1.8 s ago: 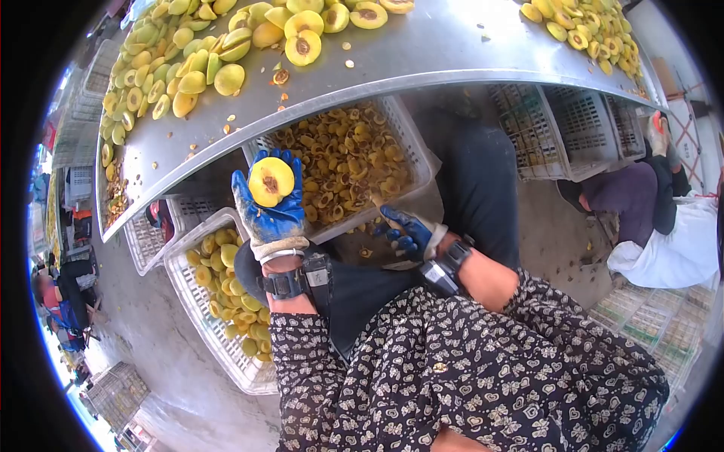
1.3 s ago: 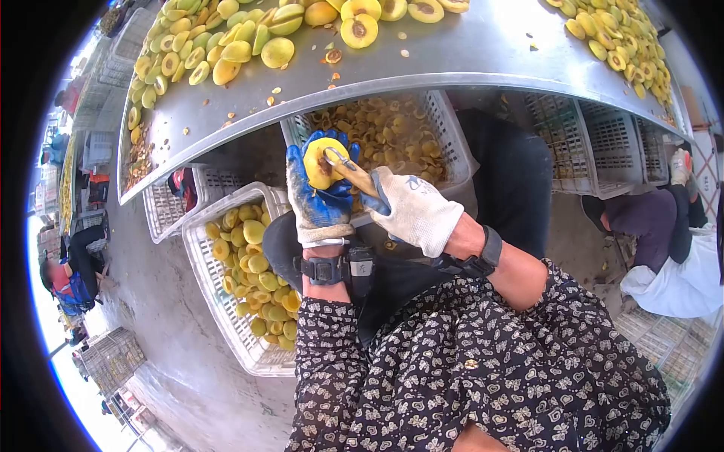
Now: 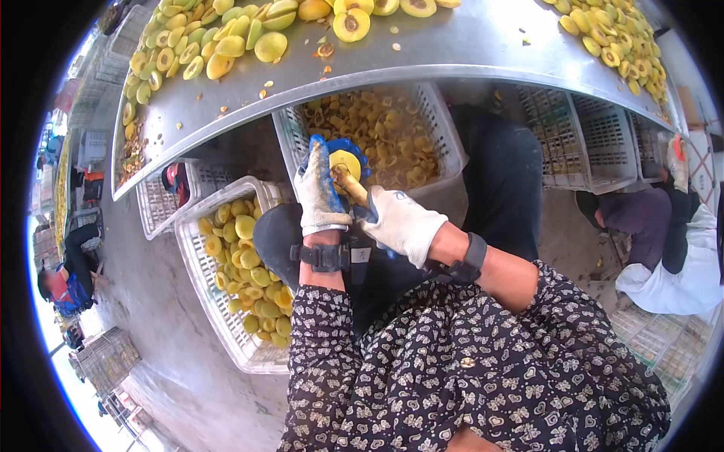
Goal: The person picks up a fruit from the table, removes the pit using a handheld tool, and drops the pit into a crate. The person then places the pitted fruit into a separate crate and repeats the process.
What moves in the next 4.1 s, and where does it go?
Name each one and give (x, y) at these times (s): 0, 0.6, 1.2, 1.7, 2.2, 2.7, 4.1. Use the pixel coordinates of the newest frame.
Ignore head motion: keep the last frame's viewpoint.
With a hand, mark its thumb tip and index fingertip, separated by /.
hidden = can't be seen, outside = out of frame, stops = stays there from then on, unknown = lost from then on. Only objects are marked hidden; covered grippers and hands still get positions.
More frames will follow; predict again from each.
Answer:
wooden-handled pitting tool: (352, 185) (363, 192) (409, 180) (411, 161) (419, 141) (395, 118) (337, 190)
yellow peach half: (344, 167) (359, 173) (218, 220) hidden hidden hidden hidden
yellow peach half: (352, 25) (352, 25) (352, 25) (348, 30) (342, 37) (363, 140) (317, 175)
left hand: (317, 139)/(338, 144) (349, 132)/(362, 150) (189, 203)/(194, 195) (375, 14)/(358, 3) (352, 51)/(329, 24) (374, 152)/(358, 125) (276, 163)/(304, 148)
right hand: (366, 216)/(372, 211) (377, 204)/(381, 227) (413, 192)/(415, 186) (417, 178)/(421, 185) (419, 163)/(412, 161) (384, 147)/(383, 140) (339, 222)/(352, 219)

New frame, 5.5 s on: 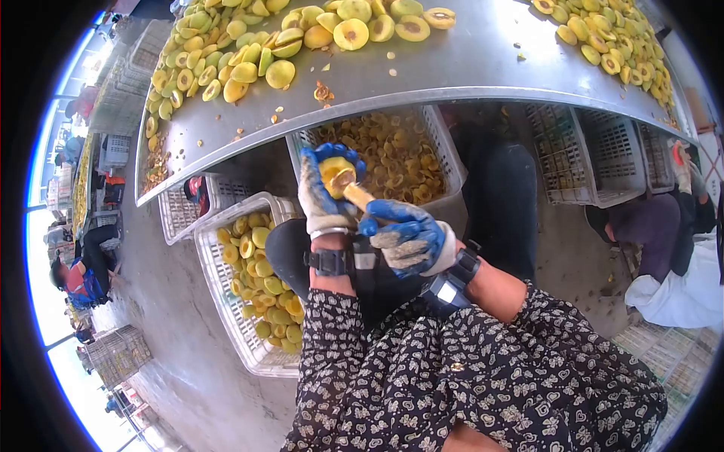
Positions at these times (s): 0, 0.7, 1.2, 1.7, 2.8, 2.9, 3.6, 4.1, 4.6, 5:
wooden-handled pitting tool: (360, 198) (393, 192) (403, 185) (390, 171) (370, 137) (364, 170) (346, 199) (349, 208) stops
yellow peach half: (279, 73) (279, 73) (272, 78) (283, 155) (326, 188) (325, 185) (330, 188) (337, 196) stops
left hand: (303, 152)/(330, 149) (254, 101)/(241, 99) (281, 73)/(268, 67) (259, 150)/(276, 128) (294, 177)/(321, 163) (290, 177)/(316, 162) (307, 182)/(320, 165) (309, 174)/(327, 173) (313, 175)/(327, 175) (319, 176)/(328, 177)
right hand: (378, 205)/(369, 226) (396, 208)/(401, 205) (407, 204)/(413, 204) (391, 196)/(397, 191) (363, 177)/(372, 167) (367, 197)/(376, 187) (357, 229)/(365, 216) (363, 231)/(368, 224) stops

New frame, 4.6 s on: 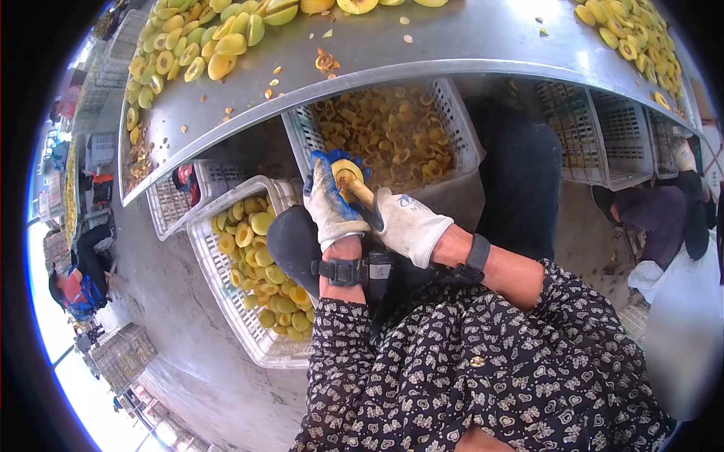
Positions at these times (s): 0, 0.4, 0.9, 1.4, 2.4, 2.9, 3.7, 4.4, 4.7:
wooden-handled pitting tool: (361, 191) (362, 192) (381, 207) (389, 214) (372, 192) (395, 128) (429, 150) (399, 167) (374, 191)
yellow peach half: (346, 177) (350, 178) (369, 183) (383, 194) (355, 160) (222, 257) hidden hidden hidden
yellow peach half: (358, 3) (358, 3) (358, 3) (358, 3) (358, 3) (358, 3) (370, 5) (335, 158) (344, 172)
left hand: (318, 156)/(334, 155) (325, 157)/(334, 158) (356, 156)/(352, 157) (377, 159)/(383, 166) (322, 125)/(342, 130) (205, 239)/(205, 236) (384, 5)/outside (288, 141)/(326, 119) (298, 150)/(337, 140)
right hand: (377, 220)/(381, 209) (382, 223)/(382, 210) (386, 234)/(379, 235) (406, 221)/(397, 240) (394, 205)/(391, 225) (405, 165)/(408, 156) (435, 169)/(441, 172) (412, 203)/(420, 191) (395, 226)/(405, 205)

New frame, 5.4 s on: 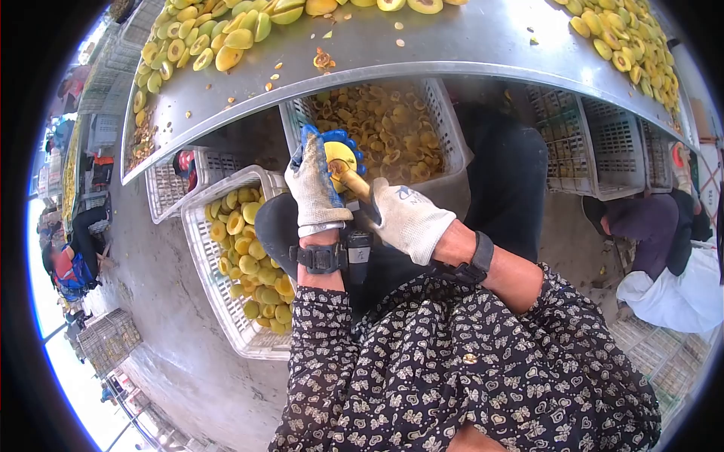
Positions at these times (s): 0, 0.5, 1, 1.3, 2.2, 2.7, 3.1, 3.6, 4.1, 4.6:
wooden-handled pitting tool: (355, 184) (362, 183) (391, 158) (354, 177) (394, 183) (393, 172) (373, 143) (334, 173) (343, 138) (348, 178)
yellow peach half: (338, 163) (349, 164) (324, 151) (340, 150) hidden hidden hidden hidden hidden hidden
yellow peach half: (239, 38) (239, 38) (239, 38) (239, 38) (239, 38) (233, 46) (274, 134) (307, 159) (321, 167) (322, 164)
yellow-orange peach half: (228, 56) (228, 56) (228, 56) (228, 56) (228, 56) (229, 81) (222, 85) stops
left hand: (306, 132)/(337, 137) (330, 130)/(349, 141) (288, 126)/(321, 121) (312, 124)/(333, 126) (193, 122)/(178, 112) (235, 43)/(230, 37) (239, 120)/(267, 99) (264, 143)/(301, 125) (299, 148)/(312, 129) (283, 149)/(315, 131)
right hand: (371, 212)/(379, 201) (375, 198)/(366, 221) (387, 181)/(388, 195) (360, 193)/(360, 209) (393, 198)/(400, 206) (391, 190)/(398, 196) (371, 168)/(385, 172) (346, 211)/(361, 192) (345, 173)/(358, 156) (358, 212)/(370, 195)

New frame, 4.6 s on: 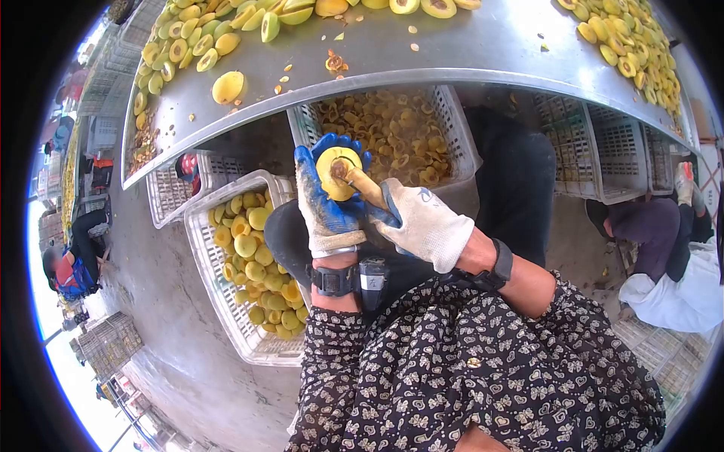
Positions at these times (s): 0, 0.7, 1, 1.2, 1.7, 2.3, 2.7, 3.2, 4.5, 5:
wooden-handled pitting tool: (365, 186) (377, 206) (382, 208) (384, 200) (394, 207) (381, 195) (410, 159) (412, 176) (359, 161) (370, 186)
yellow peach half: (338, 172) (360, 181) (371, 188) (373, 181) (385, 189) (355, 173) (236, 220) hidden hidden hidden
yellow-orange peach half: (228, 87) (228, 87) (228, 87) (228, 87) (228, 87) (228, 87) (228, 87) (227, 85) (333, 169) (340, 171)
left hand: (297, 156)/(330, 138) (342, 151)/(360, 156) (369, 154)/(373, 161) (356, 145)/(367, 152) (378, 152)/(388, 167) (327, 145)/(344, 145) (212, 208)/(220, 193) (226, 87)/(204, 76) (290, 175)/(320, 151) (307, 168)/(329, 142)
right hand: (376, 222)/(388, 204) (380, 231)/(382, 237) (400, 229)/(397, 235) (402, 221)/(397, 233) (408, 221)/(400, 240) (402, 209)/(387, 239) (407, 181)/(417, 186) (418, 195)/(426, 189) (365, 189)/(375, 167) (374, 220)/(388, 208)

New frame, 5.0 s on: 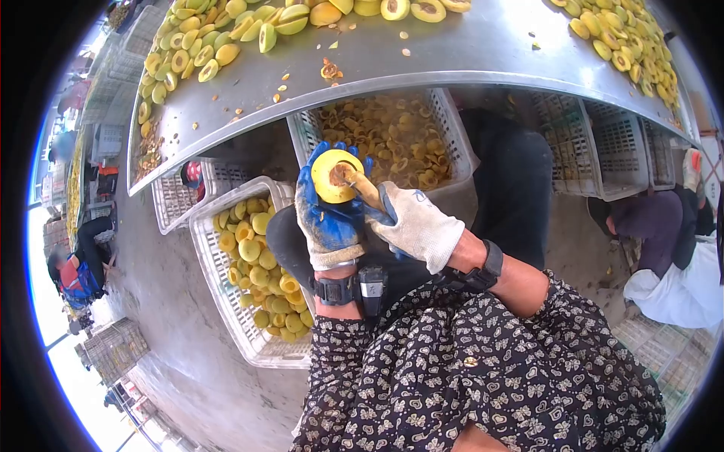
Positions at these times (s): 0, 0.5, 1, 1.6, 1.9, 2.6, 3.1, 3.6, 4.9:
wooden-handled pitting tool: (365, 189) (373, 209) (378, 212) (384, 187) (397, 162) (411, 171) (424, 170) (415, 159) (402, 151)
yellow-orange peach half: (337, 175) (361, 187) (365, 191) (349, 173) (301, 169) (271, 181) hidden hidden hidden
orange peach half with split pit: (456, 3) (456, 3) (456, 3) (456, 3) (456, 3) (456, 3) (456, 3) (456, 3) (339, 156)
yellow peach half with brown pit: (428, 9) (428, 9) (428, 9) (428, 9) (428, 9) (428, 9) (428, 9) (426, 33) (399, 55)
pale yellow peach half: (395, 8) (395, 8) (395, 8) (395, 8) (395, 8) (395, 8) (395, 8) (384, 34) (360, 65)
yellow-green peach half: outside outside outside outside outside outside outside (394, 3) (314, 26)
left hand: (304, 173)/(325, 148) (331, 162)/(352, 160) (349, 157)/(367, 168) (328, 147)/(348, 150) (260, 147)/(293, 136) (240, 168)/(263, 149) outside outside (296, 141)/(332, 118)
right hand: (370, 221)/(384, 209) (373, 238)/(383, 224) (386, 230)/(379, 241) (401, 198)/(395, 218) (390, 181)/(399, 186) (419, 192)/(426, 188) (431, 186)/(437, 190) (426, 172)/(431, 181) (413, 189)/(420, 181)

